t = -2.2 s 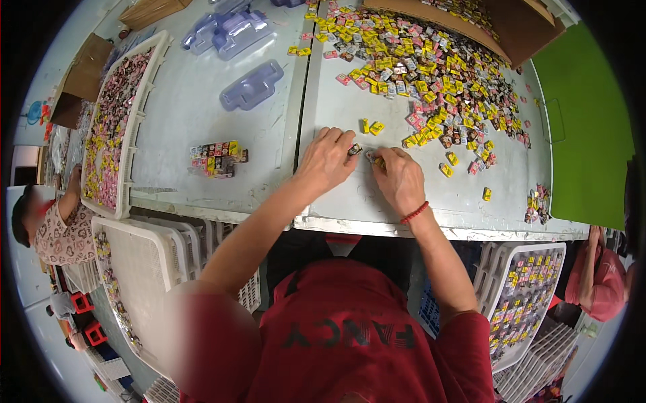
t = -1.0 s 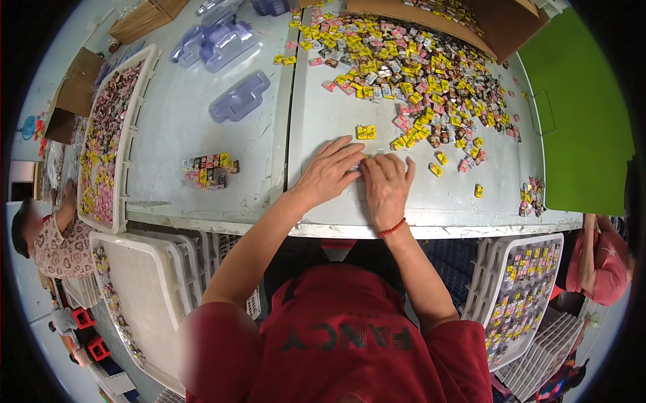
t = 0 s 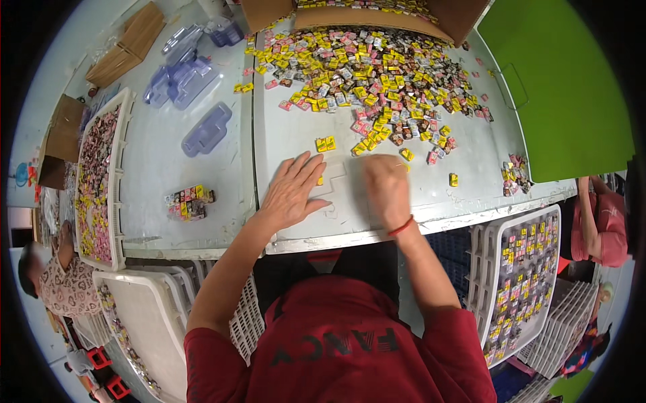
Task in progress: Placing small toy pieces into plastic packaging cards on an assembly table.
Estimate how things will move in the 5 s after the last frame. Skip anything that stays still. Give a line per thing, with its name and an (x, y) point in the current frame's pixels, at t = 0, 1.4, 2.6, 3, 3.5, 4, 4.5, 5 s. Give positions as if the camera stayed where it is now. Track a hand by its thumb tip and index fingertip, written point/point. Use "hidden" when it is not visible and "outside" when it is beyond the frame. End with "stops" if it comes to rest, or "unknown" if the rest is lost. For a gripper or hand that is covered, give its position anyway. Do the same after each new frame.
left hand: (321, 201)/(320, 164) (347, 142)/(350, 129) (389, 144)/(391, 138) (385, 149)/(389, 141) (385, 154)/(388, 147) (385, 153)/(388, 145) (386, 154)/(390, 144) (381, 216)/(384, 204)
right hand: (367, 173)/(364, 161) (401, 159)/(406, 146) (433, 119)/(434, 112) (435, 116)/(438, 106) (431, 92)/(434, 81) (449, 97)/(446, 89) (449, 93)/(445, 84) (458, 84)/(455, 78)

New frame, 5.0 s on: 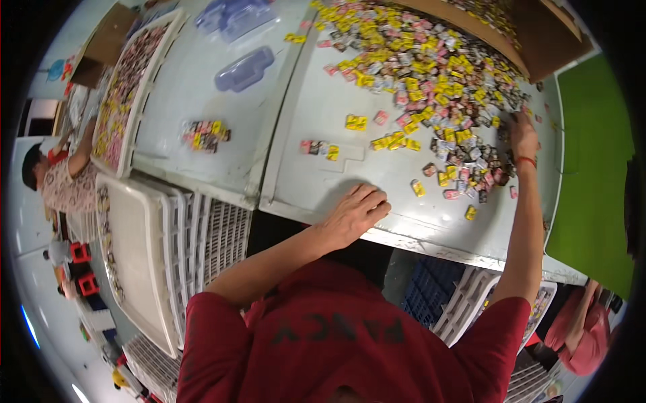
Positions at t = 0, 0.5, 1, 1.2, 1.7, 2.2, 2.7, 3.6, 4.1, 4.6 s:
small brown toy piece: hidden hidden (349, 206) (351, 207) (338, 166) (339, 153) stops
small black toy piece: hidden (397, 166) (383, 177) (381, 180) (364, 160) (347, 156) stops
left hand: (379, 217)/(387, 207) (364, 219)/(378, 204) (350, 216)/(355, 202) (353, 213)/(354, 200) (341, 173)/(340, 160) (339, 164)/(339, 153) (329, 165)/(332, 139) (264, 142)/(264, 120) (321, 155)/(320, 137) (354, 178)/(359, 144)
right hand: (510, 117)/(510, 110) (398, 173)/(396, 156) (389, 182)/(394, 166) (390, 185)/(391, 171) (374, 166)/(375, 152) (359, 165)/(356, 154) (351, 167)/(350, 152) (406, 126)/(411, 118) (401, 153)/(404, 139) (386, 184)/(388, 167)

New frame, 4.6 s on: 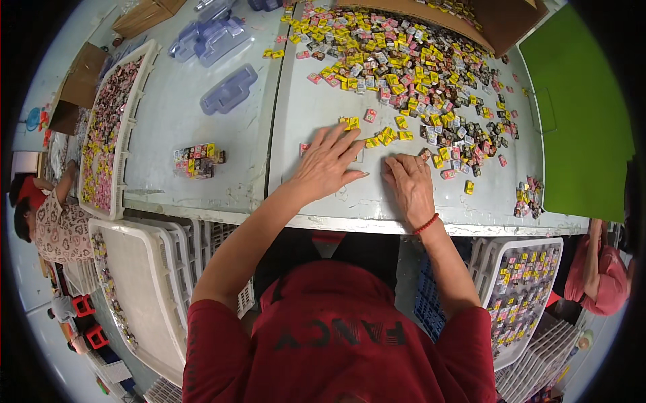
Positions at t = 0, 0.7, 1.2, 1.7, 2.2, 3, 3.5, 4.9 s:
small yellow toy piece: hidden (375, 142) (368, 148) (361, 154) stops
small yellow toy piece: (353, 123) (353, 123) (353, 123) (353, 123) (355, 124) (384, 165) hidden hidden
small pink toy piece: hidden hidden hidden hidden (390, 171) (390, 171) (396, 170) (333, 175)
small brown toy piece: hidden hidden hidden hidden hidden hidden (423, 156) (344, 171)
left hand: (359, 175)/(359, 142) (342, 176)/(333, 130) (354, 182)/(357, 143) (357, 186)/(357, 143) (348, 137)/(348, 118) (381, 171)/(386, 156) (386, 181)/(391, 166) (329, 175)/(332, 167)
right hand: (389, 176)/(389, 159) (381, 149)/(380, 137) (363, 160)/(365, 153) (360, 164)/(362, 152) (387, 134)/(389, 119) (424, 157)/(426, 151) (433, 148)/(437, 140) (351, 177)/(348, 167)

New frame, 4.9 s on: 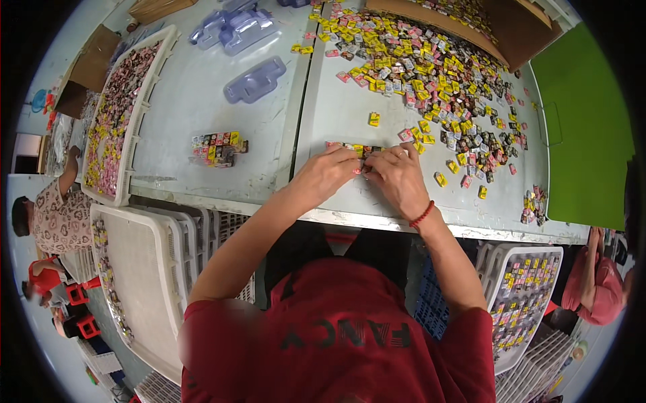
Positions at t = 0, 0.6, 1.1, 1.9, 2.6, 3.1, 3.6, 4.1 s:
clear T-shaped blister tray: (356, 154) (356, 150) (359, 151) (361, 158) (369, 154) (221, 131) (216, 144) (220, 147)
small yellow toy piece: (376, 150) (376, 150) (387, 151) (391, 155) (395, 159) (244, 121) hidden hidden
left hand: (353, 171)/(355, 164) (347, 170)/(357, 162) (352, 179)/(357, 161) (359, 179)/(361, 140) (335, 141)/(332, 131) (192, 134)/(191, 127) (195, 151)/(194, 147) (197, 145)/(203, 144)
right hand: (372, 174)/(370, 164) (367, 171)/(367, 162) (367, 179)/(366, 163) (369, 180)/(375, 148) (402, 162)/(408, 147) (261, 118)/(261, 105) (229, 148)/(216, 105) (239, 170)/(215, 128)

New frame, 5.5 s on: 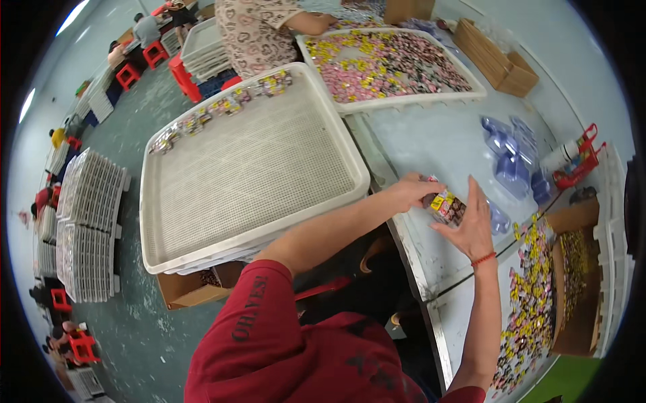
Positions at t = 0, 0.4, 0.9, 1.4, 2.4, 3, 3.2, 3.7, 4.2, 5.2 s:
clear T-shaped blister tray: (444, 205) (331, 133) (185, 163) (171, 155) (166, 156) (166, 156) (166, 156) (166, 156) (166, 156) hidden
blister pack of colorful toy pieces: (440, 210) (330, 139) (186, 167) (172, 160) (167, 160) (167, 160) (167, 160) (167, 160) (167, 160) hidden
left hand: (441, 185)/(434, 189) (313, 119)/(314, 126) (172, 158)/(175, 163) (166, 151)/(168, 154) (211, 140)/(204, 139) (211, 140)/(198, 145) (210, 143)/(196, 144) (294, 129)/(298, 117) (410, 179)/(413, 170) (477, 220)/(477, 215)
right hand: (436, 227)/(472, 178) (432, 229)/(462, 186) (397, 242)/(419, 204) unknown

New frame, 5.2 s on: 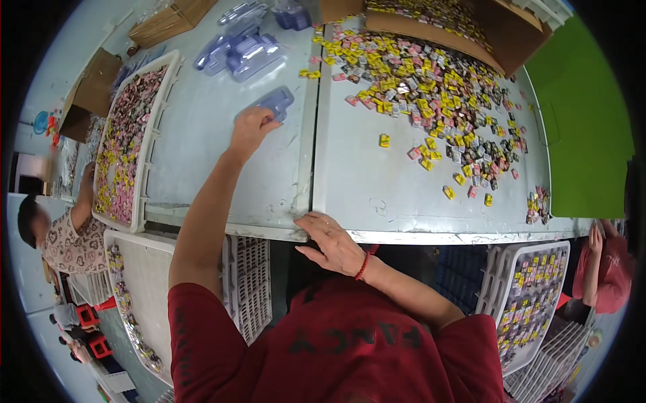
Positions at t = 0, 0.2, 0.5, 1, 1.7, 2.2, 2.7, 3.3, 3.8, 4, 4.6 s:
transparent plastic blister shell: (265, 108) (266, 111) (259, 105) (337, 184) (359, 182) (359, 182) (359, 182) (359, 182) (391, 109) (393, 108) (416, 110)
transparent plastic blister shell: hidden hidden hidden (255, 111) (260, 110) (356, 203) (368, 189) (368, 189) (368, 189) (368, 189) (361, 203)
heap of small colorful toy pieces: (434, 96) (434, 96) (434, 96) (434, 96) (434, 96) (434, 96) (423, 85) (421, 107) (423, 101) (425, 103) (425, 111)
left hand: (275, 123)/(270, 119) (270, 121)/(268, 119) (265, 116)/(266, 112) (352, 200)/(345, 201) (267, 117)/(260, 118) (367, 204)/(367, 189) (334, 73)/(306, 61) (356, 77)/(348, 67) (368, 129)/(354, 97) (378, 129)/(361, 97) (374, 218)/(372, 188)
right hand: (302, 248)/(300, 220) (318, 245)/(319, 218) (324, 245)/(324, 221) (396, 184)/(401, 166) (384, 191)/(385, 176) (414, 129)/(417, 115) (333, 49)/(335, 31) (360, 77)/(355, 70) (396, 154)/(400, 117) (409, 143)/(410, 115) (383, 169)/(378, 149)

